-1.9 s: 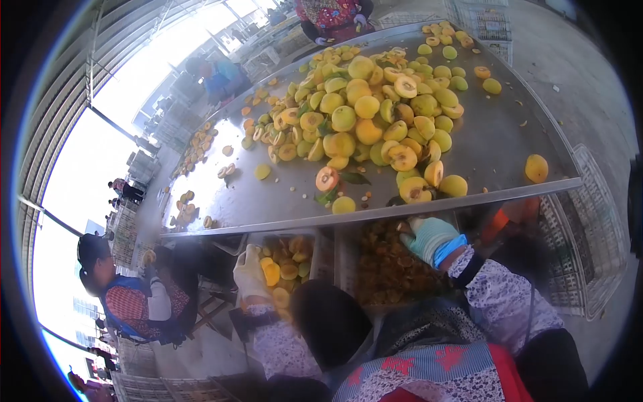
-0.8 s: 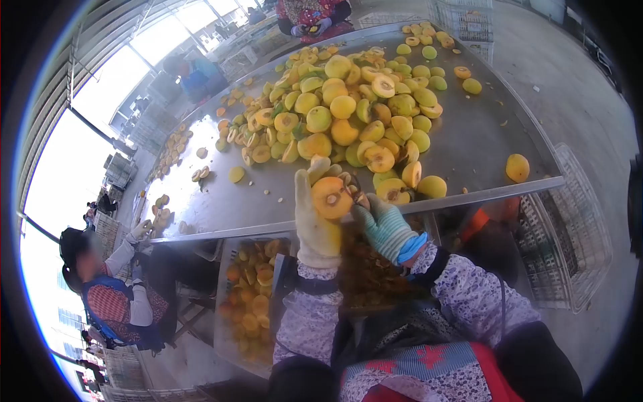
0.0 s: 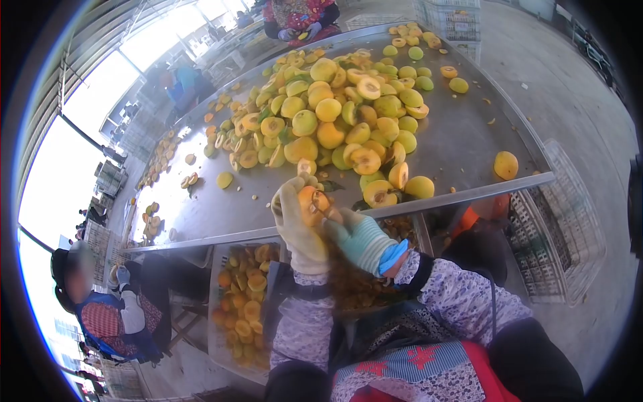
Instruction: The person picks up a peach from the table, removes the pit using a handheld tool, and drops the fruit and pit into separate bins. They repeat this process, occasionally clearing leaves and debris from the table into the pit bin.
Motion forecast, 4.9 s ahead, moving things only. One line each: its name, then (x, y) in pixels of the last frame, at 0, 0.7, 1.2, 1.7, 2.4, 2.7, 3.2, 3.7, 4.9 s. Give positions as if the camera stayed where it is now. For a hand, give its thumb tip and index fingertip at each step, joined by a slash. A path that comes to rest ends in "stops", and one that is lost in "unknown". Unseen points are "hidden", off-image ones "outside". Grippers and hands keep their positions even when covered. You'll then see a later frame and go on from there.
metal pitting tool: (321, 204) (326, 222) (333, 231) (336, 224) (340, 214) (342, 209) (339, 187) (348, 183) (318, 221)
orange peach half with red center: (310, 205) (319, 213) (321, 225) (318, 243) hidden hidden hidden hidden hidden
yellow peach half: (306, 168) (306, 168) (306, 168) (306, 168) (306, 168) (306, 168) (314, 175) (325, 185) (303, 210)
left hand: (301, 193)/(303, 182) (291, 195)/(311, 187) (303, 190)/(327, 206) (293, 206)/(313, 218) (218, 317)/(221, 317) (218, 254)/(221, 249) (331, 168)/(309, 158) (326, 161)/(322, 167) (283, 191)/(301, 191)
right hand: (326, 220)/(329, 224) (323, 236)/(323, 239) (332, 246)/(330, 253) (343, 267)/(338, 254) (361, 241)/(368, 227) (341, 229)/(348, 225) (343, 207)/(349, 205) (345, 201)/(349, 199) (314, 230)/(313, 236)

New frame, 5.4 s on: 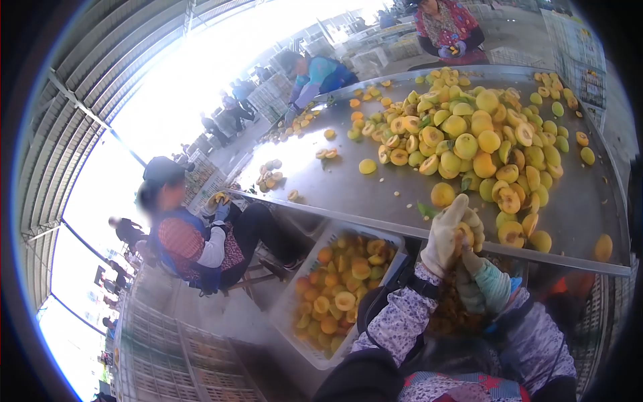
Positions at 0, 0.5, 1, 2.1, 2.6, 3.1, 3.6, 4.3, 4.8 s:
metal pitting tool: (463, 246) (469, 262) (474, 295) (480, 226) (471, 229) (466, 244) (466, 258) (474, 290) (457, 272)
yellow peach half: (464, 235) (474, 247) (387, 252) hidden hidden hidden hidden hidden hidden
orange-yellow peach half: (443, 195) (443, 195) (443, 195) (474, 215) (472, 224) (471, 233) (469, 244) (370, 250) hidden
left hand: (458, 201)/(475, 218) (474, 208)/(484, 233) (379, 222)/(392, 235) (459, 197)/(476, 187) (461, 200)/(469, 195) (462, 199)/(475, 209) (465, 205)/(481, 229) (344, 229)/(369, 228) (379, 199)/(374, 194)
right hand: (469, 244)/(460, 277) (469, 262)/(460, 281) (474, 298)/(484, 295) (475, 236)/(480, 237) (465, 245)/(459, 252) (465, 253)/(460, 261) (463, 267)/(458, 281) (470, 295)/(478, 288) (453, 279)/(466, 274)

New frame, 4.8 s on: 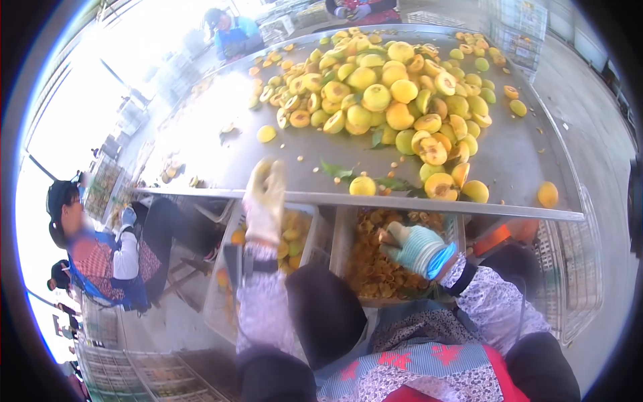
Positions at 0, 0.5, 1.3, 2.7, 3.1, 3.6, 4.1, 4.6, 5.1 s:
metal pitting tool: (385, 236) (396, 223) (416, 160) (406, 178) (394, 200) (382, 200) (378, 209) (382, 214) (388, 228)
yellow peach half: hidden hidden (394, 165) (397, 177) (378, 189) (383, 192) (386, 198) (389, 199) (398, 215)
left hand: (278, 168)/(272, 163) (363, 141)/(349, 121) (380, 143)/(385, 135) (406, 184)/(403, 161) (368, 165)/(383, 159) (370, 168)/(380, 163) (361, 168)/(385, 171) (366, 165)/(388, 172) (377, 172)/(397, 194)
right hand: (382, 245)/(396, 237) (398, 237)/(406, 226) (408, 178)/(407, 181) (406, 186)/(406, 170) (397, 220)/(404, 209) (383, 209)/(390, 206) (374, 219)/(374, 218) (378, 224)/(373, 229) (389, 240)/(387, 268)

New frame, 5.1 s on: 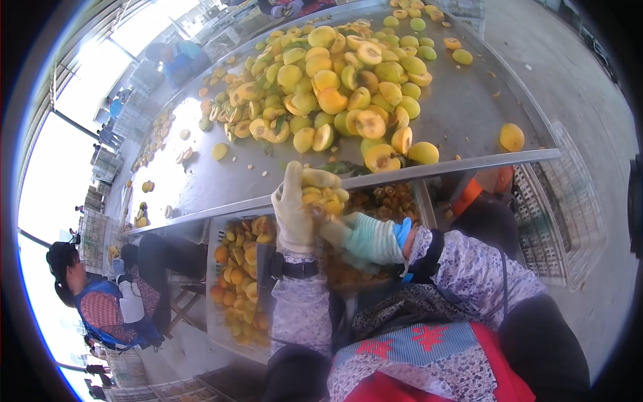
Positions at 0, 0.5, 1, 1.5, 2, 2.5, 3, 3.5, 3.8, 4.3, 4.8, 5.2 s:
metal pitting tool: (320, 215) (324, 216) (327, 223) (330, 223) (322, 234) (335, 233) (357, 221) (346, 184) (347, 179) (345, 166) (332, 178) (334, 185)
yellow peach half: (325, 200) (324, 197) (329, 211) (326, 206) (320, 221) (277, 217) hidden hidden hidden hidden hidden hidden
yellow peach half: (303, 140) (303, 140) (303, 140) (303, 140) (303, 140) (303, 140) (303, 140) (303, 140) (329, 147) (320, 151) (321, 173) (326, 176)
left hand: (290, 165)/(322, 180) (281, 170)/(323, 175) (301, 172)/(330, 189) (287, 172)/(322, 180) (278, 184)/(324, 184) (236, 197)/(264, 190) (277, 141)/(267, 133) (312, 148)/(308, 135) (334, 156)/(328, 130) (300, 147)/(316, 124) (292, 148)/(314, 139) (303, 145)/(331, 142)
right hand: (319, 227)/(332, 253) (317, 225)/(333, 248) (327, 238)/(329, 252) (322, 240)/(324, 246) (337, 239)/(340, 274) (337, 256)/(343, 262) (356, 229)/(369, 222) (346, 192)/(354, 189) (347, 190)/(357, 184) (347, 176)/(355, 175) (333, 191)/(342, 188) (333, 196)/(340, 195)

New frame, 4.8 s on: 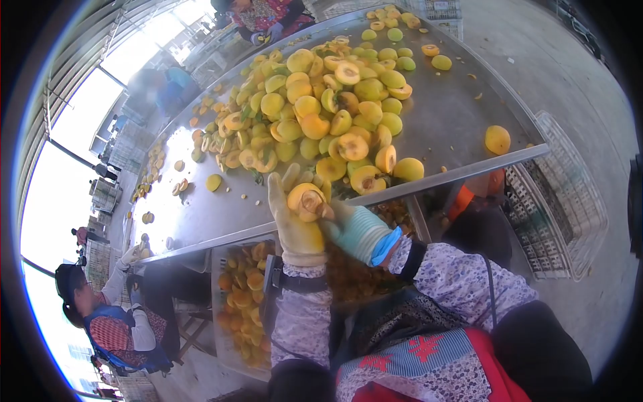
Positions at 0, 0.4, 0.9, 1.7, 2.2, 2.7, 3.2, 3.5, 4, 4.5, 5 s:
metal pitting tool: (318, 205) (320, 213) (316, 215) (320, 227) (316, 238) (347, 245) (361, 195) (338, 194) (315, 217) (313, 235) (351, 252)
yellow peach half: (306, 202) (309, 206) (307, 208) (313, 216) (311, 224) (230, 288) hidden hidden hidden hidden hidden
yellow-green peach half: (331, 169) (331, 169) (331, 169) (331, 169) (331, 169) (331, 169) (318, 178) (309, 185) (305, 211) (309, 219) (249, 250)
left hand: (276, 182)/(297, 170) (284, 180)/(311, 172) (276, 187)/(297, 183) (285, 184)/(306, 195) (283, 187)/(305, 203) (207, 262)/(215, 260) (340, 168)/(319, 152) (297, 170)/(307, 167) (269, 195)/(295, 182) (270, 196)/(303, 202) (207, 241)/(234, 236)
right hand: (320, 218)/(329, 214) (320, 224)/(327, 221) (321, 223)/(335, 220) (316, 236)/(327, 244) (314, 253)/(330, 275) (354, 256)/(362, 248) (360, 200)/(374, 200) (338, 202)/(350, 201) (317, 223)/(330, 222) (310, 250)/(324, 266) (349, 263)/(359, 255)

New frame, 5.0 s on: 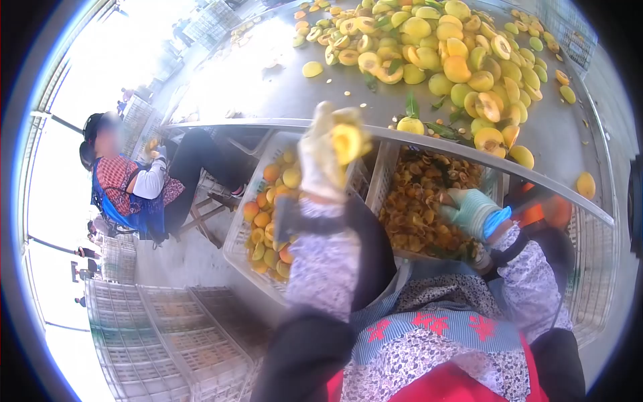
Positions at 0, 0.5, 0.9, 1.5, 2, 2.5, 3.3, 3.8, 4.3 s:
metal pitting tool: (445, 199) (429, 194) hidden hidden hidden hidden hidden (427, 210) (422, 206)
left hand: (320, 106)/(352, 117) (300, 175)/(290, 158) (283, 178)/(274, 174) (268, 236)/(258, 233) (273, 246)/(270, 245) (285, 255)/(265, 244) (272, 220)/(252, 214) (327, 157)/(322, 139) (350, 166)/(350, 152)
right hand: (440, 207)/(448, 206) (427, 206)/(435, 197) (420, 204)/(425, 192) (429, 220)/(434, 210) (429, 220)/(436, 213) (418, 223)/(425, 215) (420, 218)/(428, 211) (429, 222)/(429, 211) (419, 216)/(426, 205)

